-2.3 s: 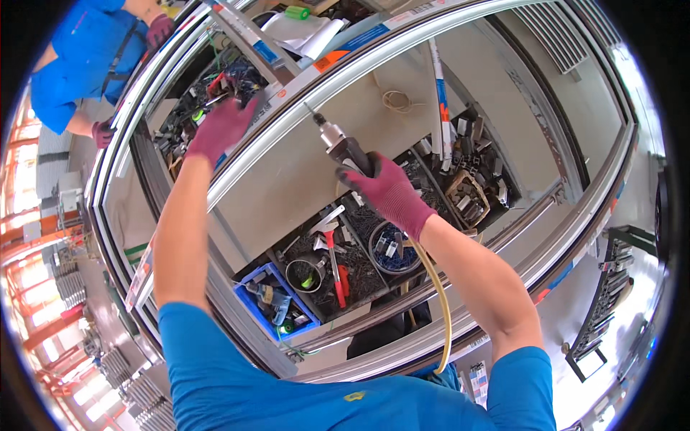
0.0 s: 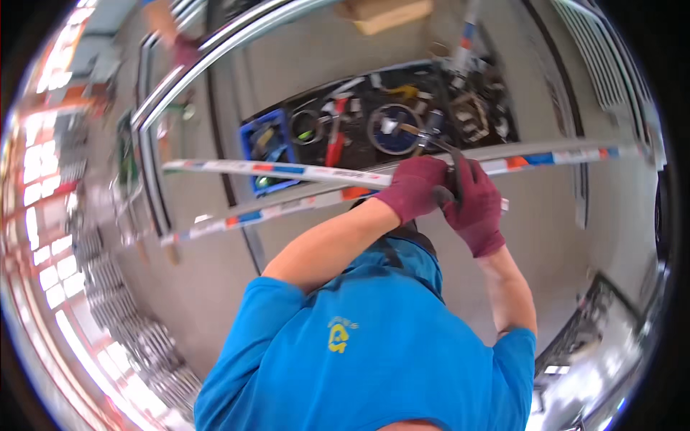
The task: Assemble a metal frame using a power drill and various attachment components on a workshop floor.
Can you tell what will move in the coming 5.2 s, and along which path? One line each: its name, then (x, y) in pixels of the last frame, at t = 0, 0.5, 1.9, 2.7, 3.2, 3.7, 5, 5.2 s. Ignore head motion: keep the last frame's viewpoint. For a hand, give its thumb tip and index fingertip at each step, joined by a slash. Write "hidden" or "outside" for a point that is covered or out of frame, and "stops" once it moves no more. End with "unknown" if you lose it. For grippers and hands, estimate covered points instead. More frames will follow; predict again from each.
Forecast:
wooden-handled hammer: (423, 135) (423, 135) (423, 135) (423, 135) (399, 123) (405, 68) (497, 149) (489, 137)
long thin aluminum strip with printed film: (329, 175) (259, 208) (225, 225) (321, 195) stops
small metal connector block: (389, 127) (389, 127) (389, 127) (389, 127) hidden hidden (427, 152) (428, 157)
left hand: (448, 194)/(441, 186) (278, 192)/(270, 190) (251, 213)/(245, 210) (323, 174)/(314, 164) (388, 139)/(375, 115) (360, 117)/(345, 107) (427, 146)/(424, 149) (429, 155)/(426, 152)
right hand: (433, 194)/(454, 159) (406, 171)/(412, 152) (398, 188)/(396, 164) (409, 139)/(411, 131) (412, 140)/(414, 128) (382, 43)/(385, 44) (471, 120)/(468, 133) (461, 113)/(460, 125)

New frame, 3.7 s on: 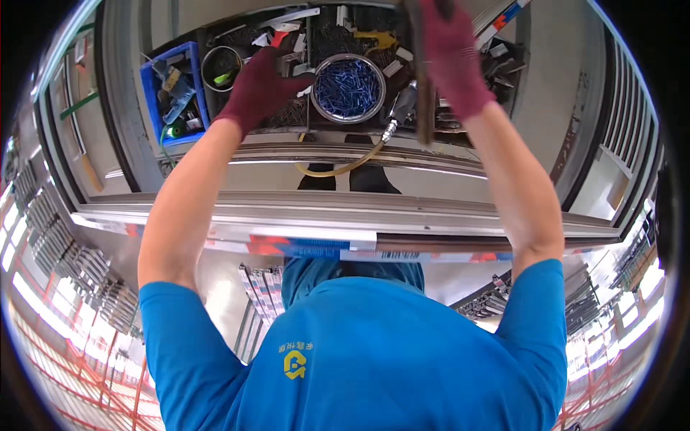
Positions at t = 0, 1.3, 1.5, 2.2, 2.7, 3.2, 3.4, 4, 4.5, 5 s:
wooden-handled hammer: (423, 75) (476, 267) (477, 250) (446, 189) (480, 158) (440, 169) (428, 190) (428, 168) (399, 115) (370, 96)
left hand: (312, 85)/(293, 60) (392, 207)/(388, 187) (389, 216)/(388, 187) (379, 225)/(382, 194) (382, 228)/(380, 198) (378, 235)/(377, 201) (378, 238)/(375, 205) (384, 229)/(380, 200) (375, 141)/(355, 112) (194, 59)/(169, 70)
right hand: (402, 1)/(405, 1) (472, 211)/(456, 211) (465, 193)/(453, 193) (456, 200)/(448, 180) (464, 171)/(456, 164) (448, 184)/(449, 179) (442, 183)/(442, 172) (404, 175)/(406, 155) (359, 113)/(368, 90) (369, 113)/(366, 88)

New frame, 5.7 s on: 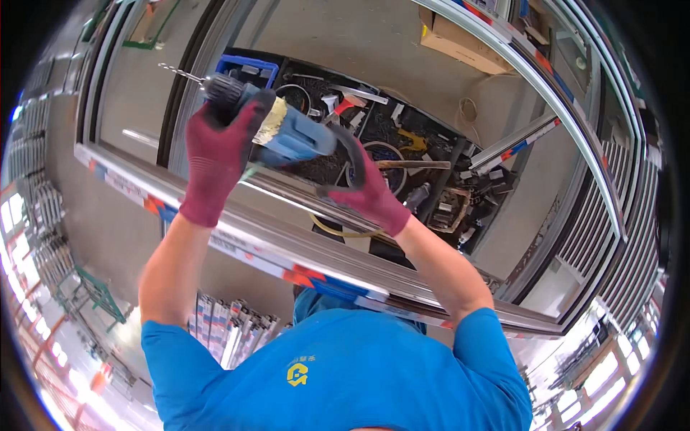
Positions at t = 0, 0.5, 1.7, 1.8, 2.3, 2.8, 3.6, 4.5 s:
blue power drill: (275, 124) (480, 206) (447, 228) (448, 230) (445, 232) (444, 235) (439, 218) (434, 221)
left hand: (265, 99)/(262, 98) (271, 229)/(234, 227) (248, 229)/(242, 233) stops
right hand: (327, 196)/(339, 138) (521, 204)/(497, 166) (472, 217)/(437, 184) (474, 221)/(438, 184) (470, 228)/(435, 196) (465, 238)/(430, 204) (461, 214)/(429, 183) (450, 216)/(423, 184)

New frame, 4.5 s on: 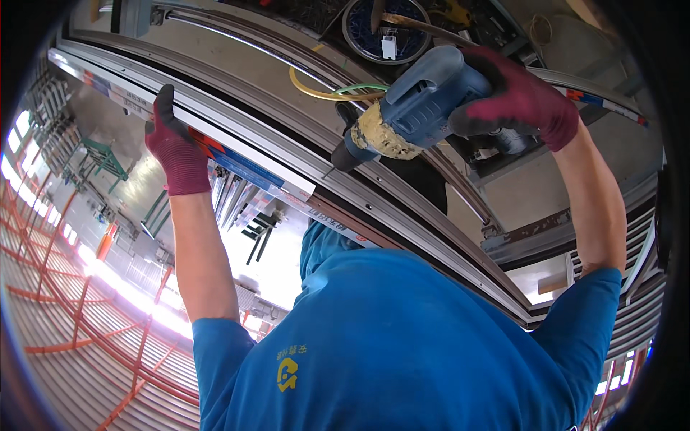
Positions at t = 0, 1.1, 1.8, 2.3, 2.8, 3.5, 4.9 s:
blue power drill: (415, 110) (162, 9) outside outside outside (144, 1) (144, 1)
short aluminum profile with printed film: (580, 93) (580, 93) (580, 93) (594, 106) (575, 136) (415, 243) (288, 303)
left hand: (168, 90)/(171, 90) (305, 25)/(320, 47) outside outside outside unknown
right hand: (461, 118)/(437, 55) outside (466, 99)/(471, 94) (558, 88)/(562, 104) (515, 181)/(526, 182) (329, 288)/(349, 294) (240, 338)/(258, 336)

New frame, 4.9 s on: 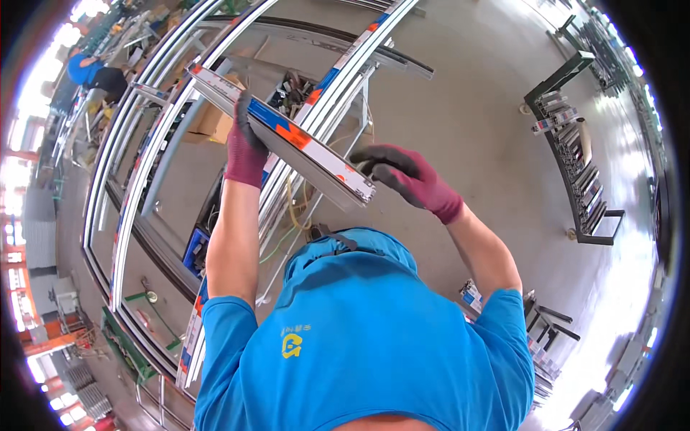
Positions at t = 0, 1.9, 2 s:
short aluminum profile with printed film: (282, 135) (205, 128) (202, 128)
left hand: (242, 96)/(257, 102) (224, 133)/(233, 133) (222, 132)/(231, 131)
right hand: (378, 179)/(358, 154) (258, 177)/(261, 146) (254, 175)/(258, 145)

